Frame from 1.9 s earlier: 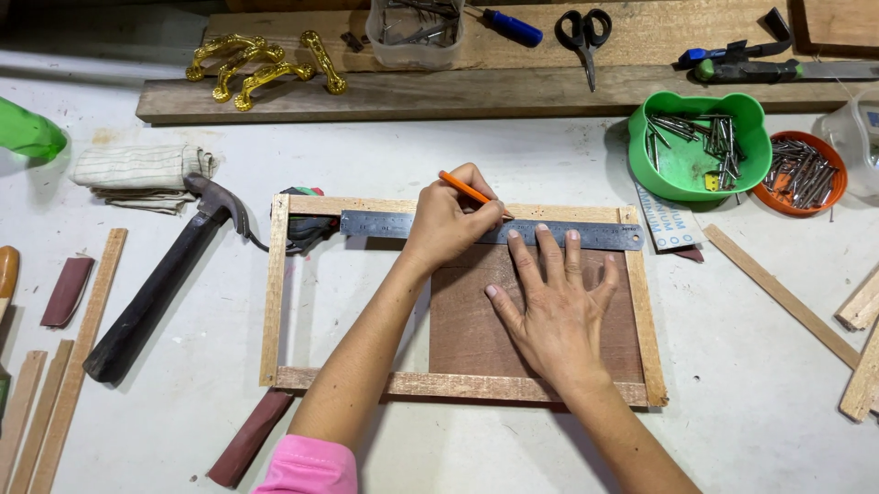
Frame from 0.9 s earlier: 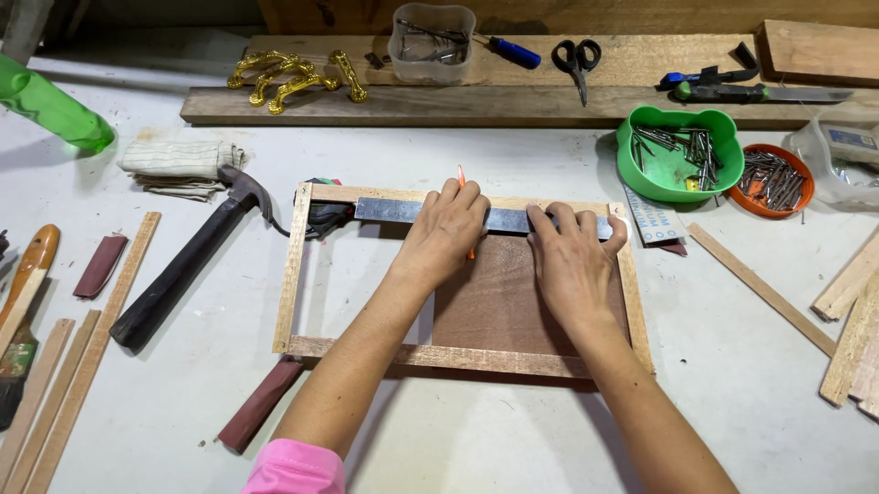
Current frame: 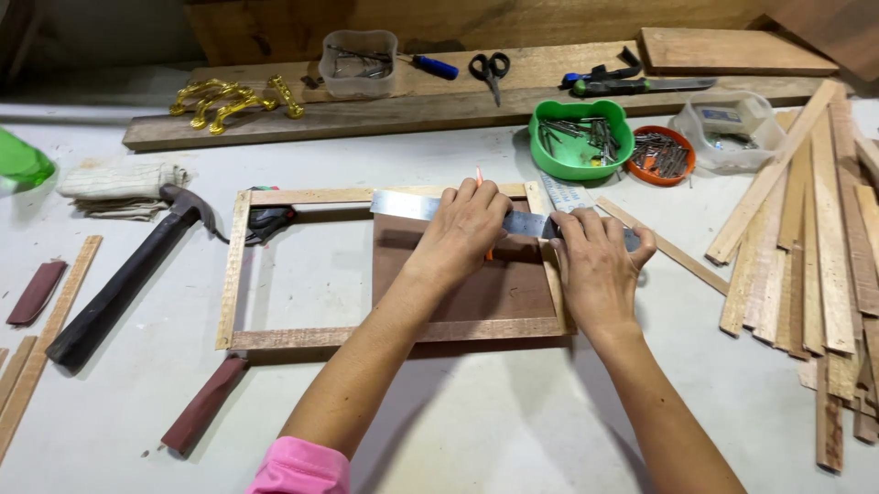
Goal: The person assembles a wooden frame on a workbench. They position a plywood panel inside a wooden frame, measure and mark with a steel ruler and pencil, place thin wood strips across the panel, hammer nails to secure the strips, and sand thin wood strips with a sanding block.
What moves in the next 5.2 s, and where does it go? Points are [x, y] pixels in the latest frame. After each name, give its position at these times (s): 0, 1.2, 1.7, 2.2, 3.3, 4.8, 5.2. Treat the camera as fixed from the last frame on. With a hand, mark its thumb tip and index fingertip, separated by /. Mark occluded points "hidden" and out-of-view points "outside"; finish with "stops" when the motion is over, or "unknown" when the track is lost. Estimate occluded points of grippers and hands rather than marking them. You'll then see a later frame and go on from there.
steel ruler: [511, 222] [659, 230] [665, 233] [644, 223] stops
orange pencil: [485, 217] [633, 218] [637, 224] [531, 233] [168, 288] [170, 315] [170, 315]
left hand: [491, 233]/[503, 208] [635, 240]/[645, 220] [638, 235]/[648, 221] [530, 229]/[530, 219] [167, 310]/[150, 316] outside outside
right hand: [556, 241]/[556, 217] [690, 254]/[692, 231] [694, 257]/[698, 228] [561, 259]/[559, 226] [184, 322]/[158, 268] outside outside

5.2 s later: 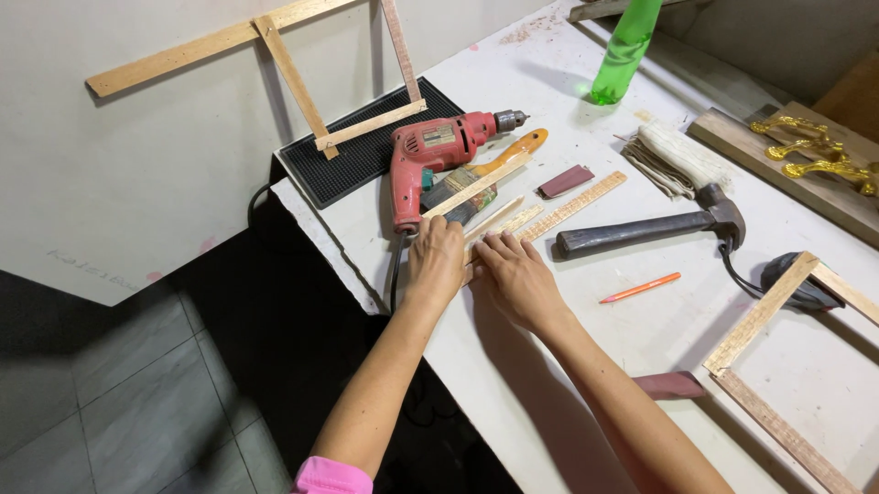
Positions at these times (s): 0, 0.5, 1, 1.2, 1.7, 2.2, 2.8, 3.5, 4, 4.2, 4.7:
short thin wood strip: [474, 232] [594, 223] [820, 346] outside outside outside outside outside outside outside outside
rectangular wooden frame: [838, 405] [838, 405] [838, 405] [838, 405] [838, 405] [838, 405] outside [871, 464] [849, 464] [858, 462] [861, 457]
left hand: [467, 266]/[455, 238] [570, 253]/[582, 230] [823, 380]/[838, 356] outside outside outside outside outside outside outside outside
right hand: [481, 272]/[482, 243] [584, 289]/[601, 246] [803, 414]/[842, 370] outside outside outside outside outside outside outside outside

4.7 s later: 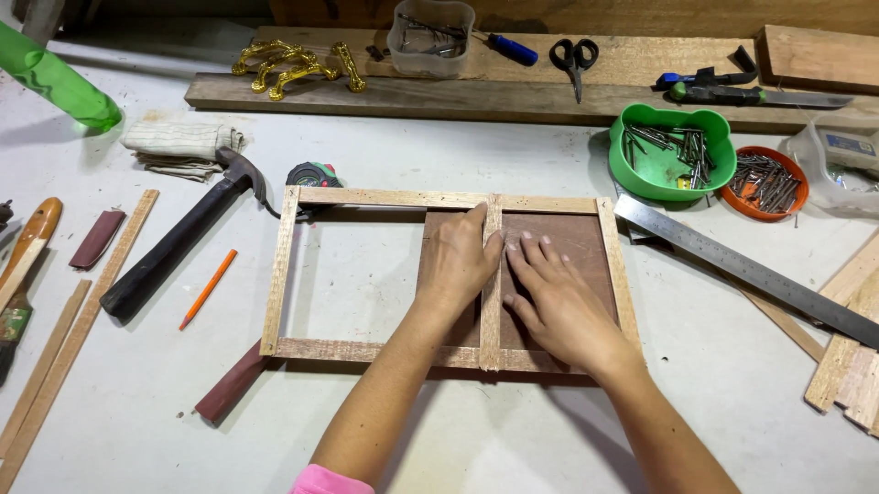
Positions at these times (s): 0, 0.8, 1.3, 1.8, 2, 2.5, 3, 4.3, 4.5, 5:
small metal nail: hidden hidden hidden hidden hidden hidden hidden hidden [823, 137] [718, 166]
left hand: [495, 236]/[481, 205] [495, 238]/[478, 210] [493, 238]/[478, 213] [503, 232]/[483, 209] [549, 224]/[547, 202] [743, 202]/[745, 195] [781, 162]/[788, 150] [808, 150]/[823, 135] [801, 148]/[807, 130] [701, 173]/[705, 162]
right hand: [510, 297]/[515, 247] [506, 298]/[509, 252] [491, 319]/[508, 251] [505, 313]/[518, 248] [559, 275]/[565, 231] [765, 232]/[766, 202] [835, 179]/[829, 144] [838, 164]/[842, 143] [825, 157]/[833, 140] [722, 176]/[730, 170]

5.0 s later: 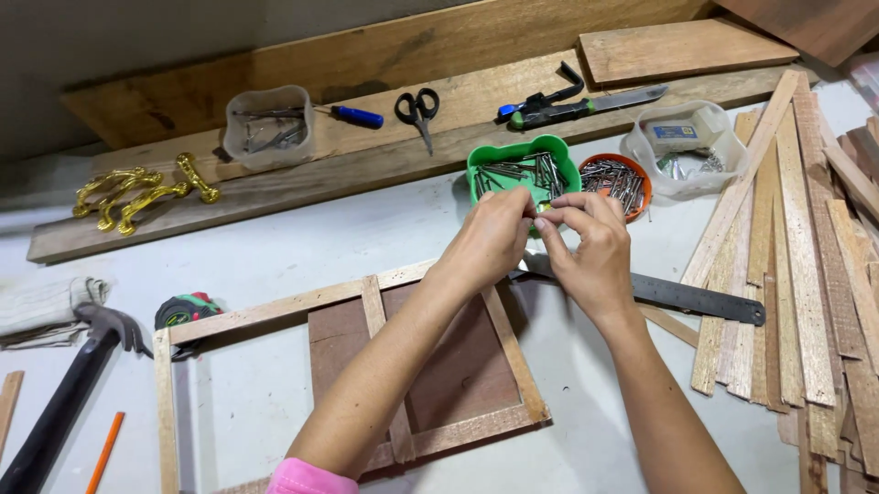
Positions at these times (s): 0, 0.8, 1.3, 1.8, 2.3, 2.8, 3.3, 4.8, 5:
black-handled claw hammer: [62, 405] [62, 405] [62, 405] [62, 405] [93, 396] [134, 387] [118, 390] [324, 347] [325, 345]
small metal nail: [537, 213] [386, 360] [258, 459] [83, 479] [10, 394] [23, 348] [17, 359] [340, 284] [330, 277]
left hand: [527, 220]/[526, 210] [384, 364]/[376, 363] [257, 468]/[243, 464] [75, 486]/[70, 475] [14, 392]/[5, 378] [63, 362]/[42, 340] [20, 361]/outside [296, 311]/[300, 322] [299, 307]/[302, 317]
right hand: [540, 223]/[546, 216] [393, 369]/[399, 359] [267, 459]/[274, 450] [87, 482]/[93, 468] [19, 397]/[23, 386] [25, 351]/[26, 341] [21, 362]/[20, 354] [345, 288]/[345, 283] [333, 278]/[335, 273]

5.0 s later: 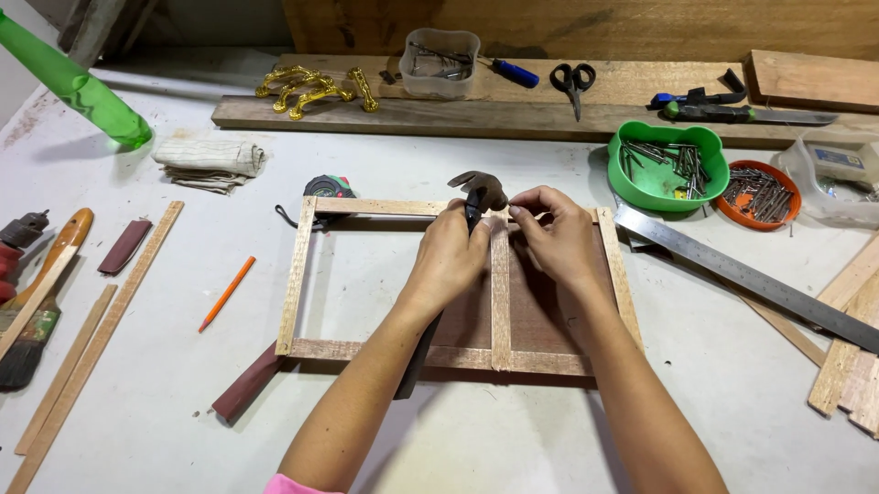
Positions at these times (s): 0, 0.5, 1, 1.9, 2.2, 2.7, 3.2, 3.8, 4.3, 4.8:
black-handled claw hammer: [442, 283] [435, 276] [433, 278] [434, 279] [435, 280] [441, 273] [442, 269] [438, 266] [426, 261] [422, 259]
left hand: [487, 222]/[480, 235] [474, 210]/[466, 218] [470, 213]/[466, 219] [472, 219]/[464, 224] [472, 220]/[465, 221] [481, 222]/[467, 215] [488, 214]/[471, 209] [478, 213]/[466, 208] stops

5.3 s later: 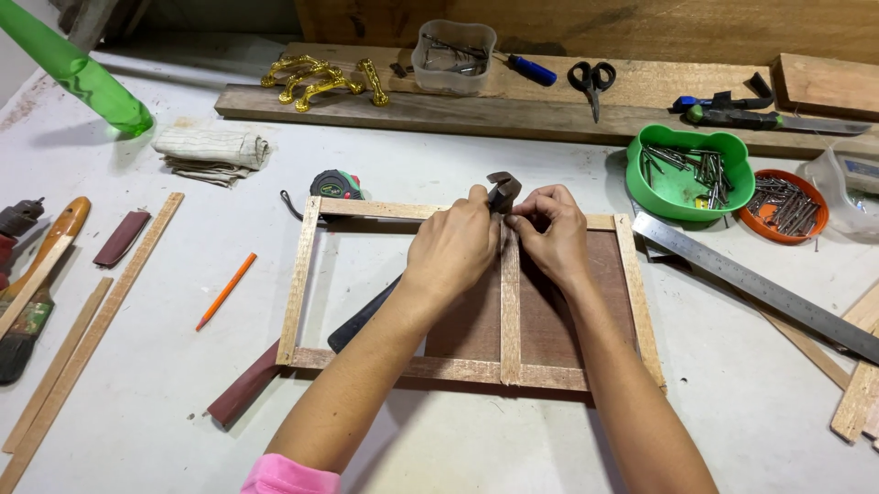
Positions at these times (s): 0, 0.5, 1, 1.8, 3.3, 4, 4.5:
black-handled claw hammer: [426, 263] [426, 265] [422, 262] [434, 263] [417, 264] [408, 295] [250, 318]
left hand: [489, 214]/[475, 209] [488, 216]/[471, 215] [483, 211]/[466, 210] [495, 214]/[480, 213] [476, 209]/[458, 208] [472, 249]/[449, 233] [307, 267]/[295, 241]
right hand: [511, 220]/[517, 215] [512, 216]/[515, 211] [514, 226]/[514, 215] [522, 225]/[520, 207] [507, 227]/[509, 199] [486, 244]/[499, 200] [314, 261]/[301, 214]

